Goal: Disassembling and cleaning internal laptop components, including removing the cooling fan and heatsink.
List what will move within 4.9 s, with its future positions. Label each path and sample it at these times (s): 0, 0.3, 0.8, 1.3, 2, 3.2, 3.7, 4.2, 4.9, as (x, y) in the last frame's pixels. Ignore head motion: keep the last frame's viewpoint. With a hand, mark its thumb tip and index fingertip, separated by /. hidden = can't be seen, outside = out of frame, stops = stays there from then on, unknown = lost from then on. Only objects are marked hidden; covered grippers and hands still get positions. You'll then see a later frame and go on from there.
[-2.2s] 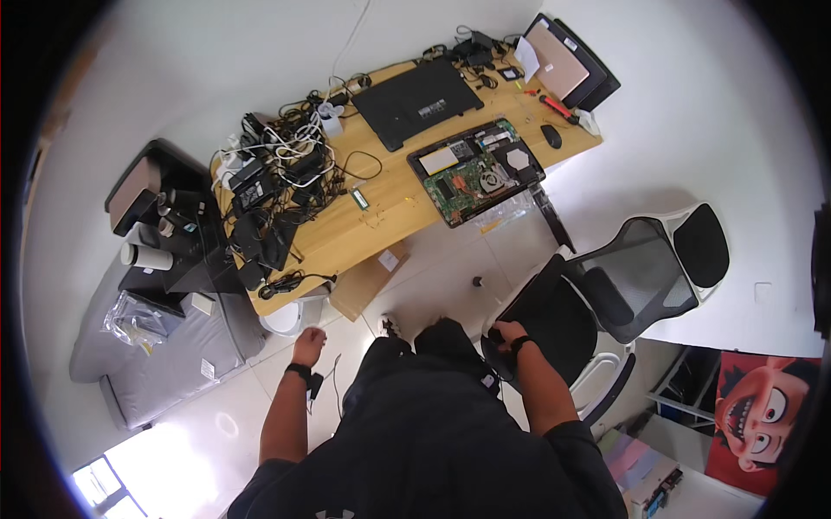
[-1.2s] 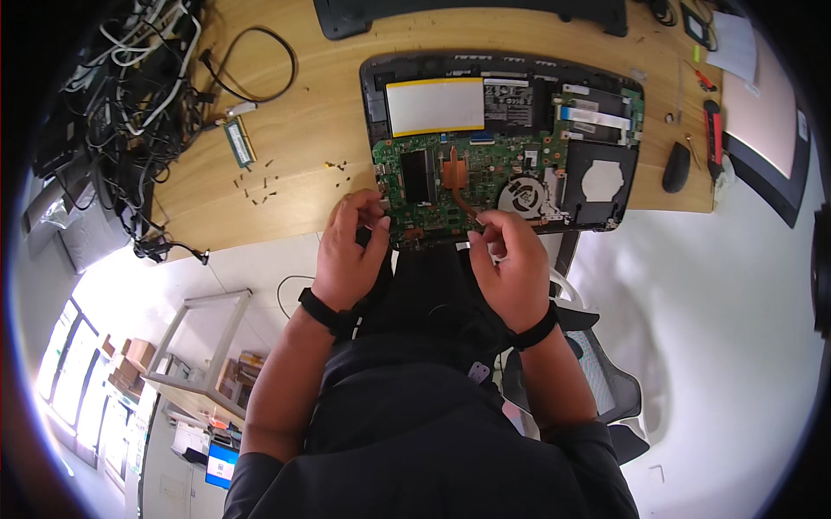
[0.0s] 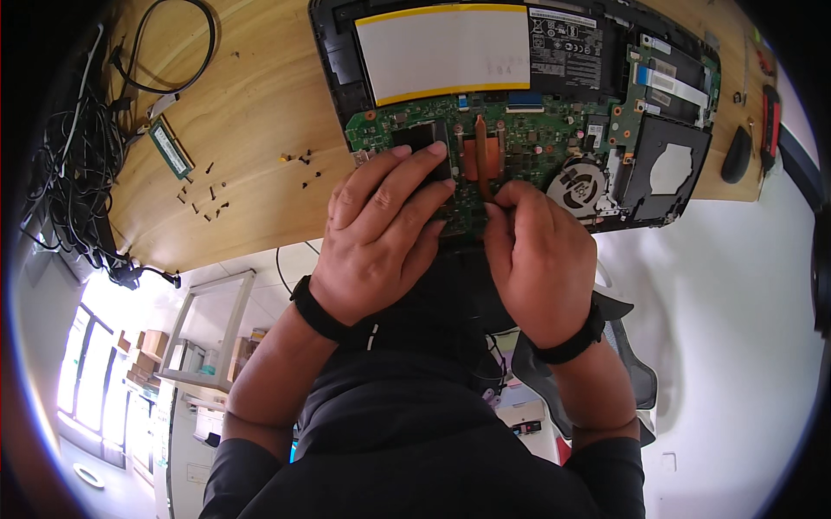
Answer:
left hand: (424, 220)/(444, 184) (422, 221)/(445, 187) (419, 224)/(439, 188) (468, 213)/(491, 196) (467, 207)/(486, 187) (381, 234)/(374, 229) (384, 231)/(376, 227) (390, 229)/(380, 229) (405, 214)/(388, 226)
right hand: (497, 210)/(507, 197) (497, 212)/(508, 199) (514, 222)/(527, 202) (587, 228)/(597, 215) (588, 218)/(598, 217) (690, 204)/(692, 201) (759, 127)/(769, 127) (769, 124)/(774, 126) unknown

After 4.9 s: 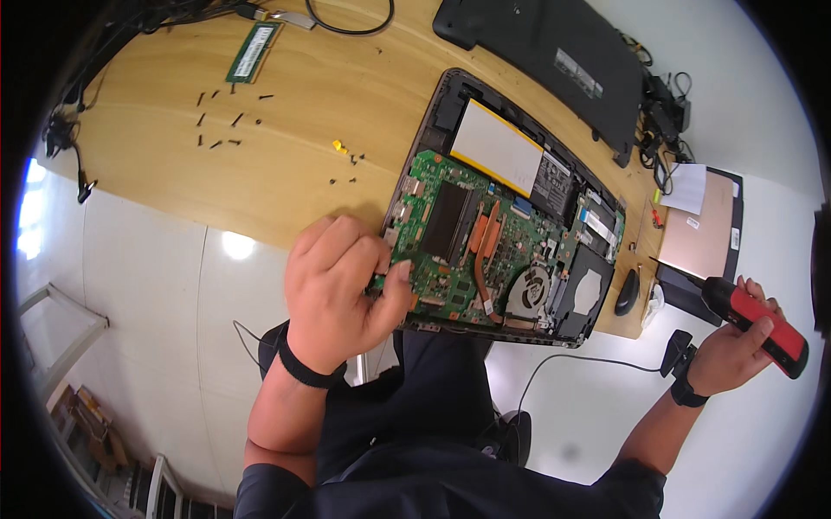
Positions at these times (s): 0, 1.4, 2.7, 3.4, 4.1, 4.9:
red and black electric screwdriver: (757, 324) (750, 274) (699, 264) (696, 247) (672, 239) (671, 230)
left hand: (396, 267)/(378, 270) (393, 283)/(375, 256) (393, 294)/(380, 268) (509, 265)/(518, 250) (510, 262)/(513, 251) (498, 261)/(498, 250)
right hand: (772, 319)/(771, 298) (786, 371)/(799, 288) (735, 358)/(751, 299) (745, 370)/(765, 337) (737, 386)/(742, 300) (742, 392)/(758, 283)

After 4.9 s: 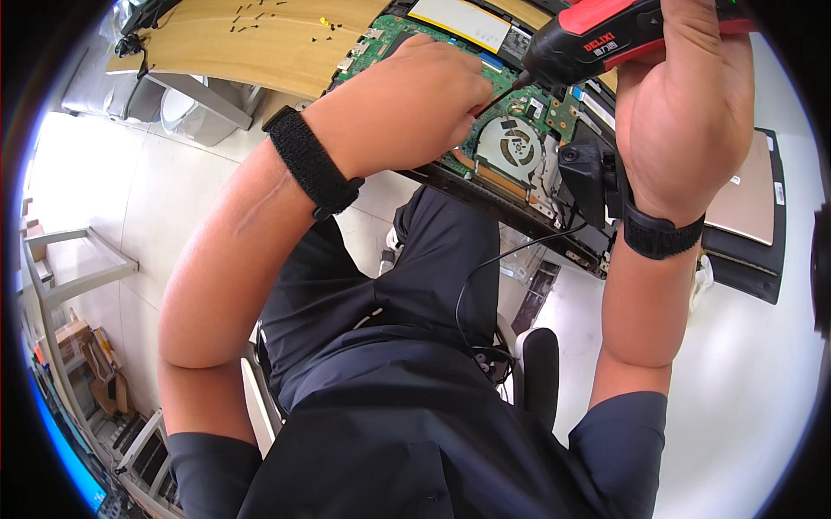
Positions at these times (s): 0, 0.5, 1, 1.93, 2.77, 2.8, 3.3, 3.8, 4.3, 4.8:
red and black electric screwdriver: (630, 29) (657, 24) (668, 28) (647, 38) (621, 33) (624, 35) (619, 13) outside outside (762, 116)
left hand: (466, 112)/(466, 105) (466, 118)/(464, 114) (469, 125)/(467, 110) (394, 125)/(400, 110) (418, 141)/(426, 131) (417, 141)/(426, 131) (416, 139)/(419, 132) (407, 138)/(421, 133) (408, 143)/(409, 139) (425, 148)/(428, 134)

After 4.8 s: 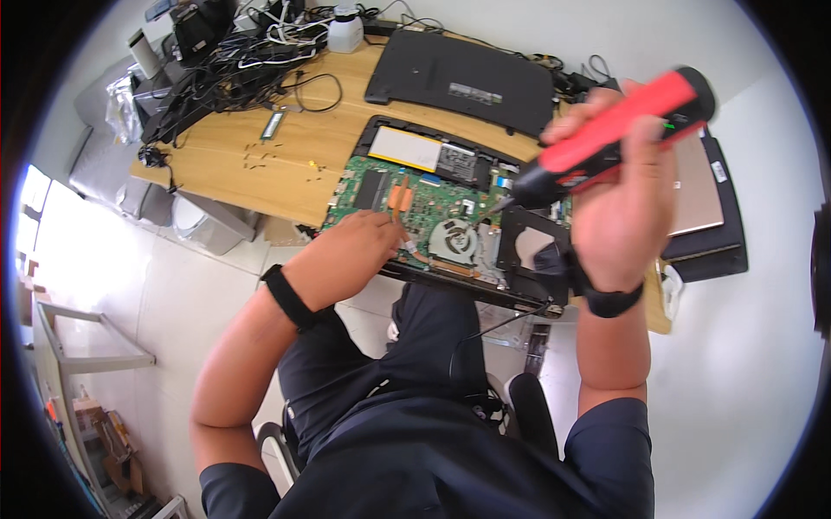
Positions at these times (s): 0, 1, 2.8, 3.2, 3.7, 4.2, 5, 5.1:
red and black electric screwdriver: (610, 138) (642, 215) (628, 218) (628, 218) (647, 225) (652, 219) (691, 236) (665, 222)
left hand: (391, 253)/(392, 242) (292, 185)/(288, 185) (386, 259)/(387, 228) (388, 261)/(388, 226) (402, 299)/(406, 277) (373, 313)/(373, 296) (304, 248)/(299, 235) (294, 230)/(289, 218)
right hand: (659, 124)/(616, 79) (635, 226)/(642, 219) (479, 285)/(487, 279) (481, 288)/(488, 284) (648, 233)/(658, 224) (651, 236)/(655, 233) (725, 259)/(705, 190) (701, 244)/(676, 172)

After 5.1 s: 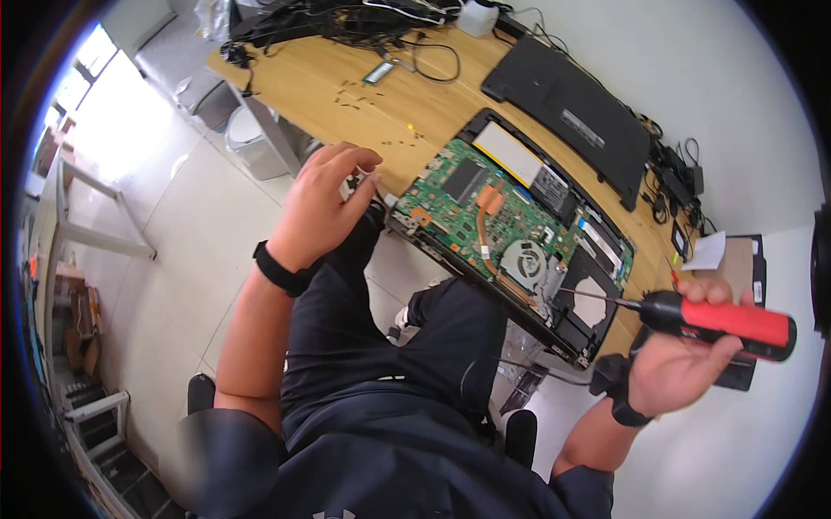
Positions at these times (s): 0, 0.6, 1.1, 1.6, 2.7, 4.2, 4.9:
red and black electric screwdriver: (718, 324) (676, 289) (676, 280) (676, 273) (666, 273) (735, 310) (673, 319)
left hand: (375, 185)/(374, 171) (505, 295)/(520, 277) (524, 304)/(544, 281) (525, 302)/(543, 280) (526, 296)/(538, 281) (406, 165)/(410, 159) (403, 152)/(400, 145)
right hand: (741, 356)/(744, 286) (689, 318)/(691, 239) (682, 307)/(683, 229) (669, 295)/(671, 219) (672, 292)/(669, 218) (724, 315)/(729, 301) (667, 331)/(674, 322)

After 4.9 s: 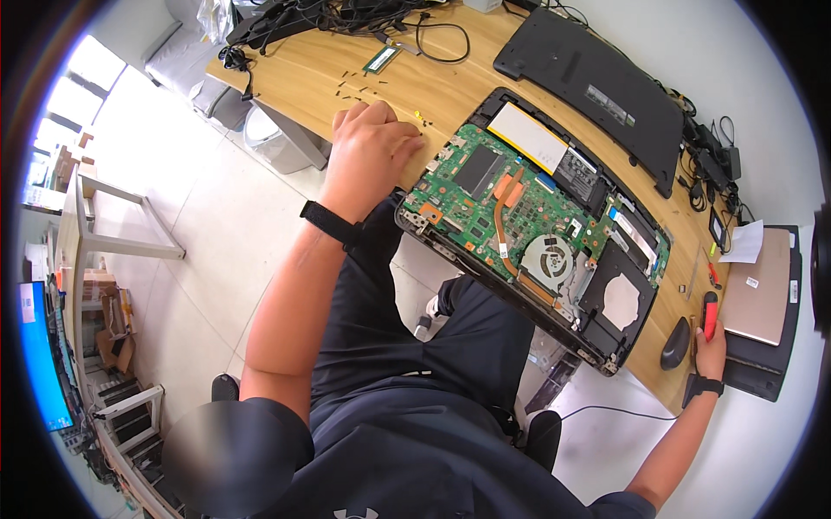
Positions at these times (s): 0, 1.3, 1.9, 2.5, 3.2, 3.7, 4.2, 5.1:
left hand: (415, 143)/(412, 136) (391, 142)/(395, 137) (430, 271)/(439, 247) (473, 247)/(492, 227) (478, 223)/(496, 221) (484, 224)/(500, 225) (484, 224)/(499, 224) (453, 227)/(473, 209)
right hand: (701, 330)/(709, 320) (710, 336)/(722, 324) (562, 319)/(572, 309) (559, 312)/(563, 310) (561, 314)/(566, 312) (560, 316)/(566, 311) (560, 316)/(566, 311) (576, 318)/(580, 307)

